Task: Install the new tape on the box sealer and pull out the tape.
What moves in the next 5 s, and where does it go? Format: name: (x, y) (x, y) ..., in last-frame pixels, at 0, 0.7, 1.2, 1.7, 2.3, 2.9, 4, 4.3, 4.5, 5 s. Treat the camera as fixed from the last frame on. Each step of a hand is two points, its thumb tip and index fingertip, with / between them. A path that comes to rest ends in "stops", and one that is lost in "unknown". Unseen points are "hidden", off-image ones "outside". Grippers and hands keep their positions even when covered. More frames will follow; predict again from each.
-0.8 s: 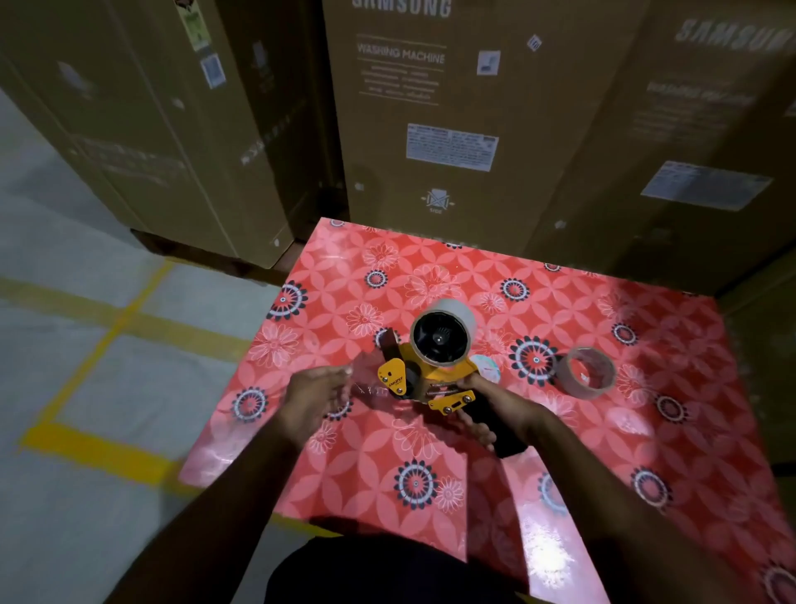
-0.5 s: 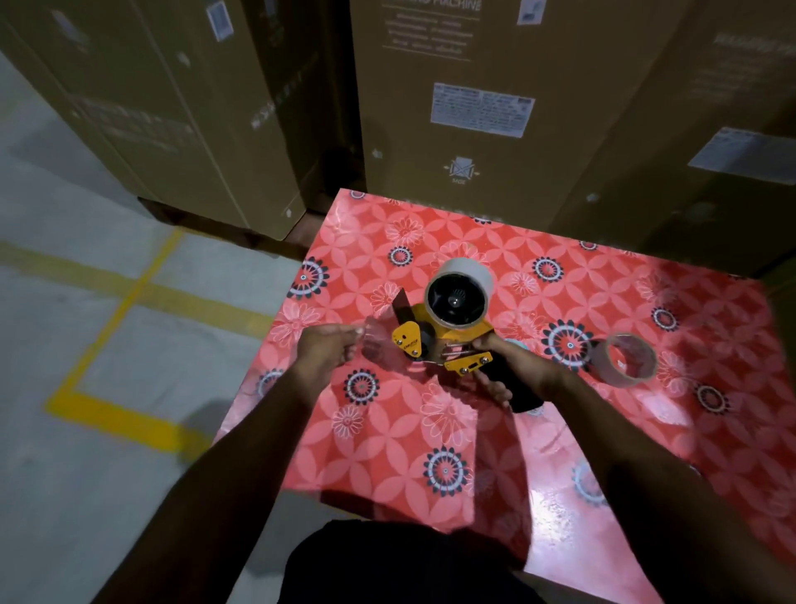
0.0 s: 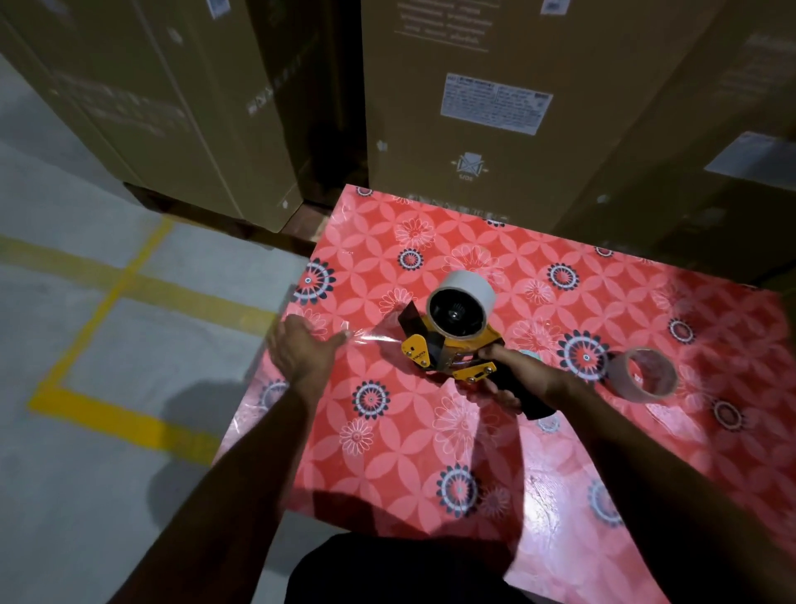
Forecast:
yellow tape dispenser with black handle and tape roll: (458, 346) (463, 354) (523, 372) (555, 385) (607, 408) (610, 407) (598, 370) (582, 389) (567, 383) (562, 383)
left hand: (347, 335)/(319, 335) (363, 360)/(356, 324) (397, 376)/(381, 335) (439, 399)/(424, 355) (508, 432)/(491, 379) (528, 453)/(514, 395) (471, 446)/(433, 363) (477, 449)/(431, 363) (472, 447)/(431, 363) (470, 443)/(435, 374)
right hand: (476, 351)/(494, 392) (482, 362)/(503, 401) (542, 381)/(558, 425) (580, 391)/(598, 436) (631, 418)/(645, 464) (638, 410)/(638, 446) (598, 376)/(594, 399) (583, 388)/(568, 424) (563, 387)/(548, 421) (577, 413)/(570, 430)

